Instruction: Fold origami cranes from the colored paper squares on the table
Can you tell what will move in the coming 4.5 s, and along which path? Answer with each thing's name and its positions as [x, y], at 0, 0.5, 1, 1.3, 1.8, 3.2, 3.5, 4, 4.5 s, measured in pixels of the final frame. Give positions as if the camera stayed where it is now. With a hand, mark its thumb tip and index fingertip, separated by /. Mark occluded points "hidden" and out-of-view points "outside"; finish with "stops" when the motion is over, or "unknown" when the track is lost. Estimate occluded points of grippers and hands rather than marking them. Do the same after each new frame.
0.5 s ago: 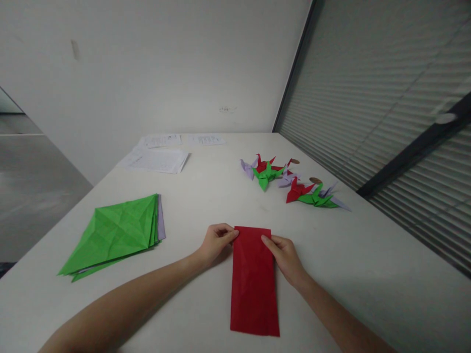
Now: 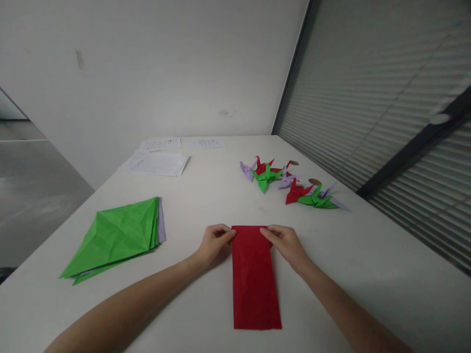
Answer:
red origami paper: [255, 275] [255, 278] [253, 276] [256, 276] [251, 269] [253, 275] [262, 293] [241, 256] [238, 244]
left hand: [237, 232]/[235, 237] [237, 232]/[234, 235] [235, 230]/[232, 237] [237, 230]/[234, 233] [229, 223]/[227, 232] [235, 231]/[231, 235] [245, 244]/[241, 250] [223, 217]/[222, 221] [225, 225]/[228, 211]
right hand: [259, 230]/[261, 239] [255, 233]/[257, 239] [255, 235]/[254, 242] [254, 235]/[253, 241] [252, 237]/[252, 246] [251, 251]/[254, 261] [247, 250]/[247, 260] [257, 245]/[259, 253] [261, 235]/[260, 238]

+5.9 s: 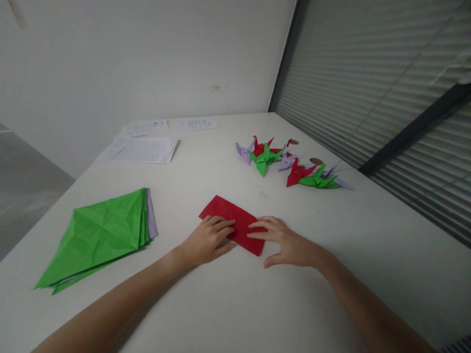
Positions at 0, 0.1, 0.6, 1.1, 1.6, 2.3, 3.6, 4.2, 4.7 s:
left hand: [234, 246]/[238, 233] [234, 242]/[238, 232] [235, 246]/[239, 237] [249, 277]/[248, 251] [245, 263]/[243, 256] [243, 259]/[249, 252] [241, 260]/[251, 251] [241, 261]/[255, 246] [244, 267]/[251, 252]
right hand: [263, 266]/[248, 237] [260, 266]/[245, 236] [257, 247]/[249, 246] [260, 222]/[258, 226] [259, 220]/[259, 224] [259, 219]/[259, 223] [258, 219]/[259, 222] [258, 219]/[258, 221] [255, 222]/[254, 222]

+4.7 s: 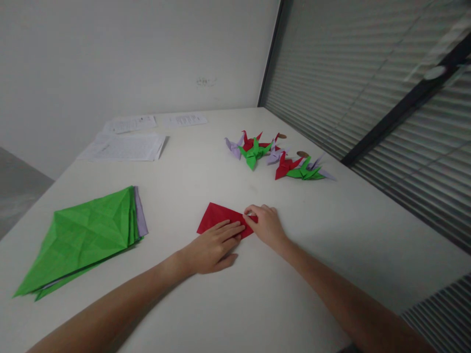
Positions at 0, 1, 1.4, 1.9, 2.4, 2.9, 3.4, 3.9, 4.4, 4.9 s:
red origami paper: [227, 220] [229, 220] [228, 219] [228, 219] [228, 218] [228, 219] [228, 219] [227, 218] [228, 216] [237, 231]
left hand: [236, 257]/[242, 243] [236, 259]/[244, 237] [236, 258]/[244, 237] [236, 259]/[243, 237] [236, 259]/[243, 237] [236, 259]/[244, 237] [236, 259]/[244, 236] [236, 257]/[241, 239] [225, 226]/[232, 220] [226, 217]/[230, 208]
right hand: [246, 215]/[245, 215] [247, 218]/[247, 211] [248, 219]/[250, 211] [257, 221]/[258, 210] [254, 221]/[252, 207] [275, 219]/[271, 198] [244, 229]/[244, 205] [254, 234]/[247, 222] [250, 222]/[247, 209] [249, 223]/[246, 199]

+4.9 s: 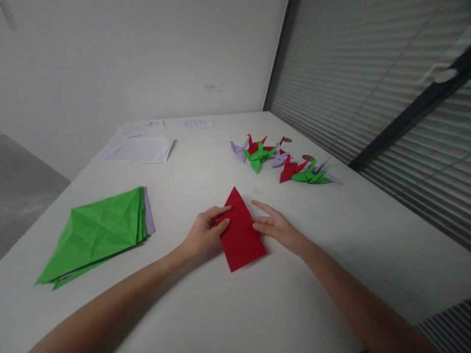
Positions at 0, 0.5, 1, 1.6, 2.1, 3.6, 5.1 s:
red origami paper: [240, 233] [248, 238] [241, 226] [240, 226] [243, 225] stops
left hand: [230, 219]/[234, 210] [239, 252]/[242, 240] [239, 253]/[237, 232] [232, 240]/[239, 234] [233, 244]/[242, 234] [235, 252]/[248, 244] [234, 252]/[245, 243]
right hand: [252, 226]/[250, 202] [253, 223]/[246, 212] [246, 254]/[237, 243] [256, 242]/[239, 242] [250, 225]/[247, 224] [257, 225]/[260, 233] [251, 218]/[255, 219]

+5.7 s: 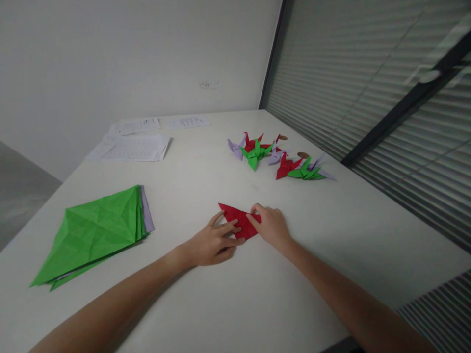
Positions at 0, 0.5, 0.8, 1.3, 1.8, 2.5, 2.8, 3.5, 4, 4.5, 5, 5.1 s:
red origami paper: [244, 223] [243, 222] [243, 221] [243, 221] [244, 221] [244, 221] [246, 221] [245, 221] [245, 223] [238, 212] [228, 217] [226, 222]
left hand: [233, 248]/[247, 243] [234, 249]/[250, 238] [239, 257]/[250, 239] [245, 270]/[253, 237] [246, 270]/[254, 238] [246, 270]/[253, 237] [245, 270]/[253, 237] [245, 269]/[253, 236] [239, 247]/[249, 239] [230, 217]/[231, 212] [221, 209]/[231, 210] [220, 209]/[231, 212]
right hand: [249, 214]/[253, 215] [249, 214]/[252, 215] [249, 214]/[252, 215] [249, 214]/[252, 215] [254, 212]/[262, 207] [259, 207]/[263, 225] [275, 190]/[275, 205] [251, 220]/[254, 228] [251, 224]/[251, 219] [247, 220]/[252, 223] [239, 231]/[237, 233] [234, 241]/[230, 229]

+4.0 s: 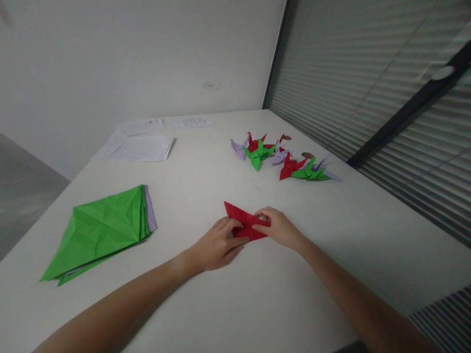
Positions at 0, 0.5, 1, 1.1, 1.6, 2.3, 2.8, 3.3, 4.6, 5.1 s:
red origami paper: [248, 224] [240, 213] [230, 218] [229, 223] [237, 228] [239, 236] [240, 237] [243, 230] [236, 216] [235, 217]
left hand: [242, 247]/[252, 240] [233, 217]/[233, 213] [223, 209]/[233, 210] [222, 209]/[234, 213] [227, 212]/[234, 213] [234, 217]/[230, 203] [239, 225]/[239, 225] [239, 225]/[242, 228] [238, 240]/[241, 231] [237, 240]/[239, 239]
right hand: [254, 225]/[254, 220] [250, 220]/[255, 224] [242, 232]/[240, 233] [236, 242]/[233, 230] [233, 246]/[232, 225] [251, 216]/[249, 211] [246, 222]/[250, 225] [250, 215]/[253, 219] [251, 227]/[246, 222] [248, 229]/[243, 229]

